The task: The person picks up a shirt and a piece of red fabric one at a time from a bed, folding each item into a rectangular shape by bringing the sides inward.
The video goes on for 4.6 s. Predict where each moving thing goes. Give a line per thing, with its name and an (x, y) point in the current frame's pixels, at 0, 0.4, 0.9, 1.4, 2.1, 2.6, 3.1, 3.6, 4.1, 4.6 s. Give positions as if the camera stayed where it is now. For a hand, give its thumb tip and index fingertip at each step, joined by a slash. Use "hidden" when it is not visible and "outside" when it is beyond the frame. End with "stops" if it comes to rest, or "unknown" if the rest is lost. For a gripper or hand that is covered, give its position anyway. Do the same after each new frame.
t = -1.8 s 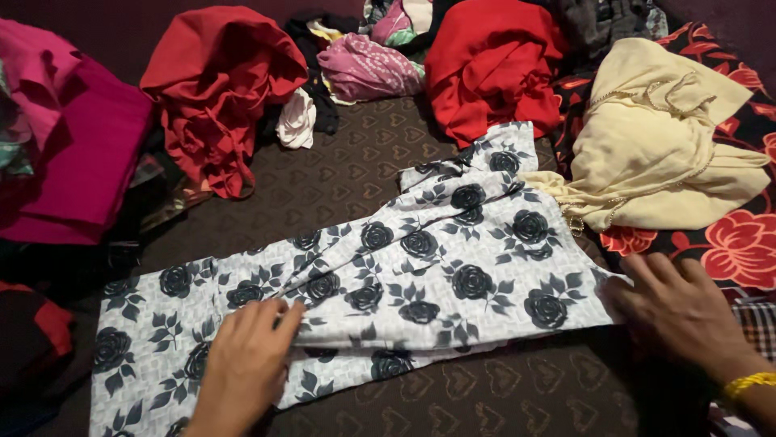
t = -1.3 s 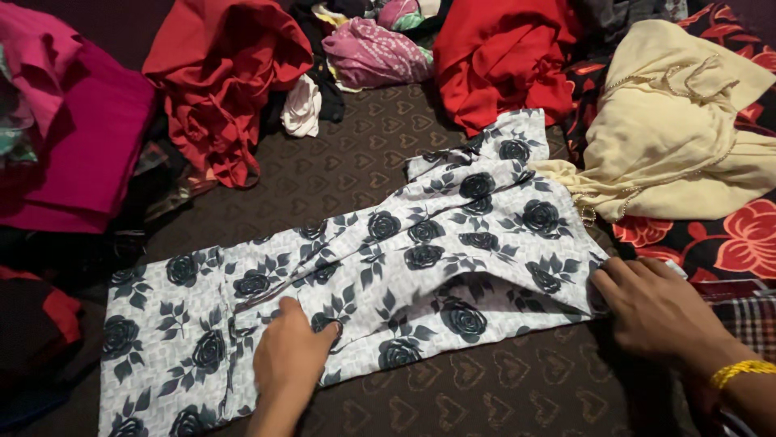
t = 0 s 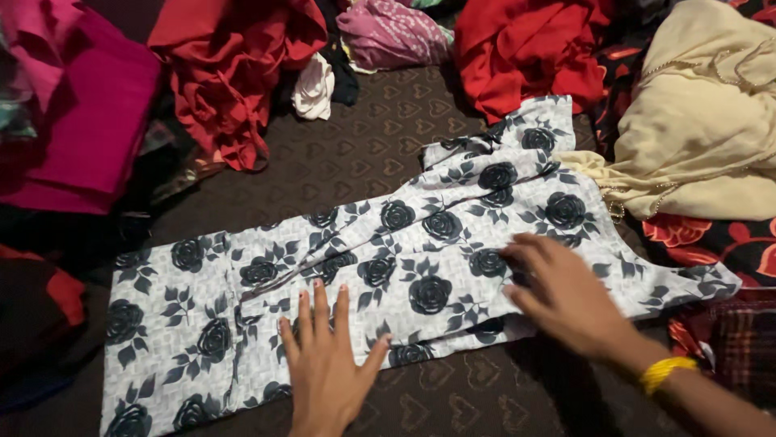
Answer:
white shirt with black rose print: (388, 277) (396, 274) (400, 273) (387, 272) (401, 265) (404, 259) (404, 264) (423, 258) (429, 258) (414, 256)
left hand: (381, 337)/(338, 285) (358, 315)/(327, 280) (428, 250)/(391, 237) (439, 285)/(439, 254) (433, 279)/(435, 247) (430, 277)/(426, 254) (436, 266)/(402, 230) (443, 275)/(411, 231) (424, 241)/(405, 239) (416, 240)/(384, 202)
right hand: (516, 287)/(519, 256) (543, 297)/(563, 241) (535, 298)/(551, 242) (516, 267)/(528, 222) (663, 170)/(701, 149) (659, 152)/(728, 114) (564, 196)/(604, 153) (769, 197)/outside (752, 180)/outside (627, 152)/(640, 134)

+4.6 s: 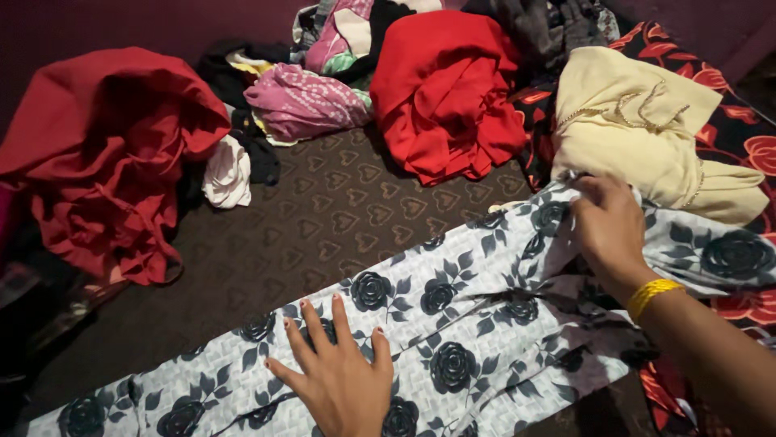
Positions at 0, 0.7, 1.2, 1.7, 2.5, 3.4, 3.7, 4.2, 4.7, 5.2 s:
white shirt with black rose print: (376, 352) (402, 356) (381, 400) (367, 381) (354, 405) (349, 394) (347, 400) (341, 400) (329, 415) (358, 406)
left hand: (375, 333)/(332, 295) (408, 395)/(404, 333) (371, 301)/(428, 296) (355, 402)/(328, 364) outside (473, 352)/(478, 335) (478, 367)/(483, 364) (338, 412)/(287, 380) outside/(217, 433) outside
right hand: (572, 203)/(580, 181) (771, 230)/outside (498, 401)/(494, 339) (584, 349)/(593, 314) (540, 344)/(543, 317) (520, 295)/(526, 289) (542, 296)/(547, 291) (439, 345)/(434, 295) (447, 346)/(459, 287) (382, 434)/(361, 371)

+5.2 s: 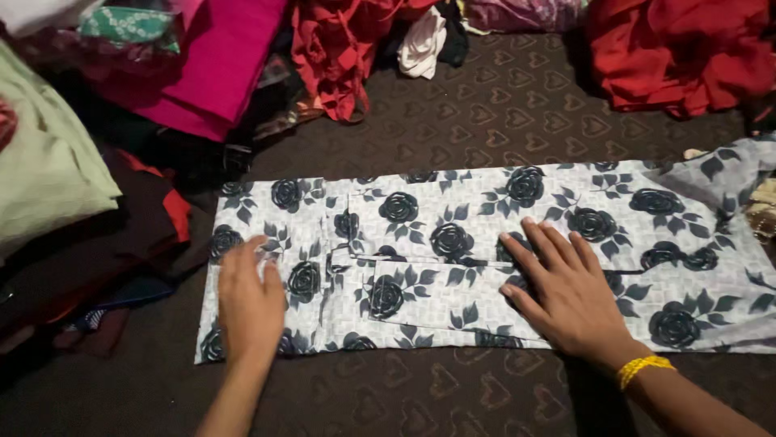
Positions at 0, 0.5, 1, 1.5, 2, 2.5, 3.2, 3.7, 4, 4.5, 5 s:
white shirt with black rose print: (491, 261) (483, 260) (533, 260) (536, 266) (544, 262) (451, 257) (498, 251) (490, 247) (528, 245) (538, 248) (544, 246)
left hand: (272, 268)/(261, 242) (265, 247)/(234, 234) (491, 317)/(471, 229) (347, 344)/(356, 328) (368, 250)/(331, 255) (257, 202)/(247, 183) (527, 203)/(526, 163) (556, 310)/(579, 236) (566, 346)/(607, 287) (449, 317)/(471, 296) (526, 237)/(507, 192)
right hand: (506, 289)/(506, 234) (500, 291)/(500, 236) (501, 294)/(502, 238) (479, 288)/(497, 283) (487, 297)/(500, 275) (515, 302)/(522, 279) (584, 217)/(546, 248) (559, 194)/(556, 185) (645, 196)/(660, 178) (625, 265)/(658, 205) (557, 236)/(584, 191)

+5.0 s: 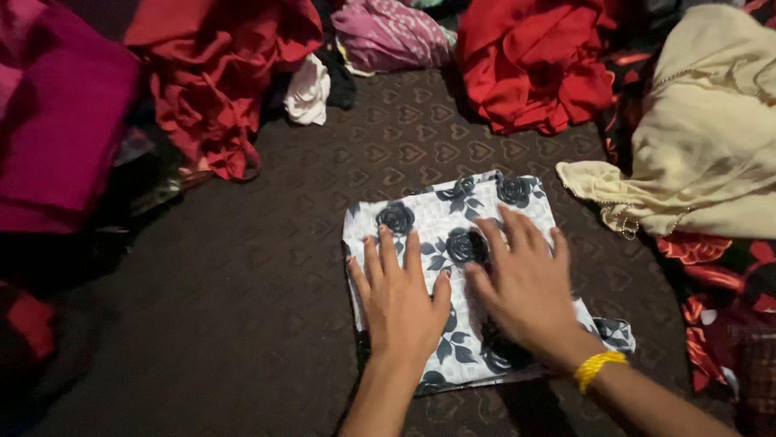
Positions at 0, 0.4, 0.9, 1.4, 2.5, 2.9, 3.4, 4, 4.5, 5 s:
white shirt with black rose print: (461, 282) (452, 289) (452, 290) (470, 269) (413, 270) (413, 257) (275, 175) outside outside outside
left hand: (442, 276)/(415, 235) (436, 276)/(400, 231) (392, 278)/(334, 260) (443, 250)/(450, 243) (350, 254)/(293, 223) (342, 243)/(352, 168) (8, 203)/outside outside outside (115, 39)/(116, 18)
right hand: (471, 269)/(485, 219) (495, 292)/(521, 241) (509, 295)/(536, 244) (502, 240)/(490, 235) (469, 294)/(482, 227) (458, 295)/(444, 211) (271, 255)/(221, 65) outside outside (188, 64)/(202, 6)

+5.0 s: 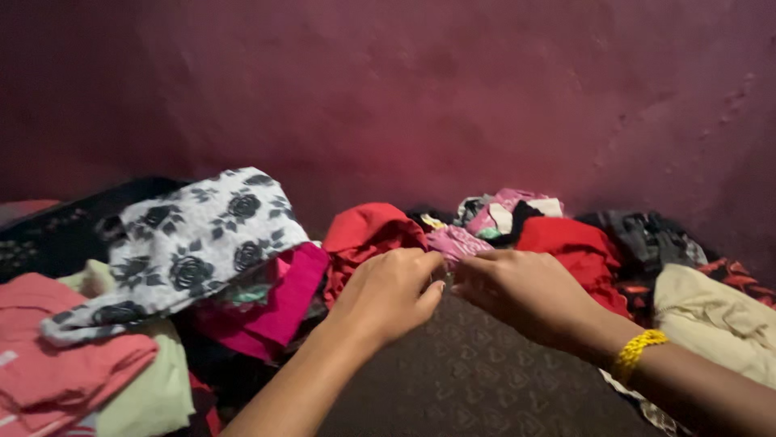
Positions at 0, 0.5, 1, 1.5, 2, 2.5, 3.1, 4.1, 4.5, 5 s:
bright red fabric: (570, 252) (570, 252) (570, 252) (570, 252) (557, 280) (473, 378) (423, 395) (414, 325) (422, 382) (435, 397)
left hand: (439, 287)/(430, 277) (455, 344)/(437, 296) (466, 395)/(433, 334) (469, 391)/(436, 332) (467, 394)/(438, 335) (412, 411)/(405, 386) (409, 366)/(403, 329) (367, 334)/(346, 296) outside/(376, 417) (388, 372)/(333, 357)
right hand: (458, 296)/(456, 274) (580, 376)/(571, 355) (523, 347)/(521, 313) (510, 316)/(525, 297) (518, 340)/(519, 333) (435, 426)/(422, 418) (475, 336)/(491, 347) (438, 246)/(423, 231) (501, 341)/(482, 317) (497, 362)/(529, 358)

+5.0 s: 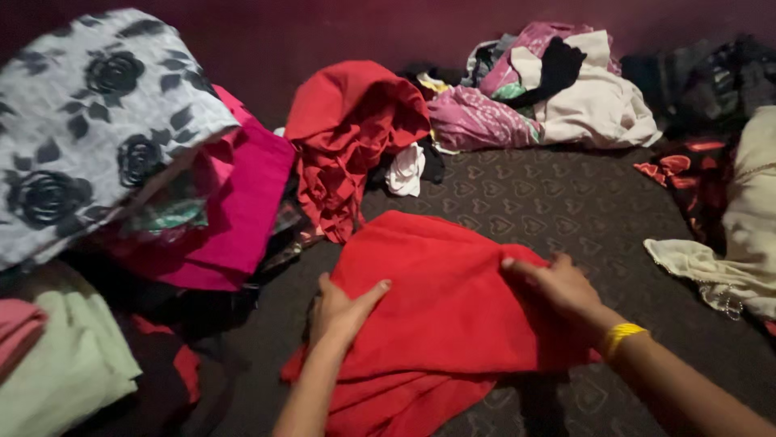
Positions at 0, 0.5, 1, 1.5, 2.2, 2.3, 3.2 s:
bright red fabric: (443, 310) (462, 195) (438, 318) (440, 306) (477, 280) (482, 275) (383, 213)
left hand: (385, 289)/(320, 275) (376, 202)/(364, 160) (338, 279)/(324, 266) (371, 264)/(381, 281) (434, 228)/(406, 249) (435, 228)/(403, 238) (366, 281)/(369, 233)
right hand: (517, 266)/(554, 257) (543, 206)/(539, 183) (496, 280)/(497, 266) (478, 275)/(458, 284) (528, 228)/(493, 243) (535, 230)/(482, 251) (381, 236)/(413, 233)

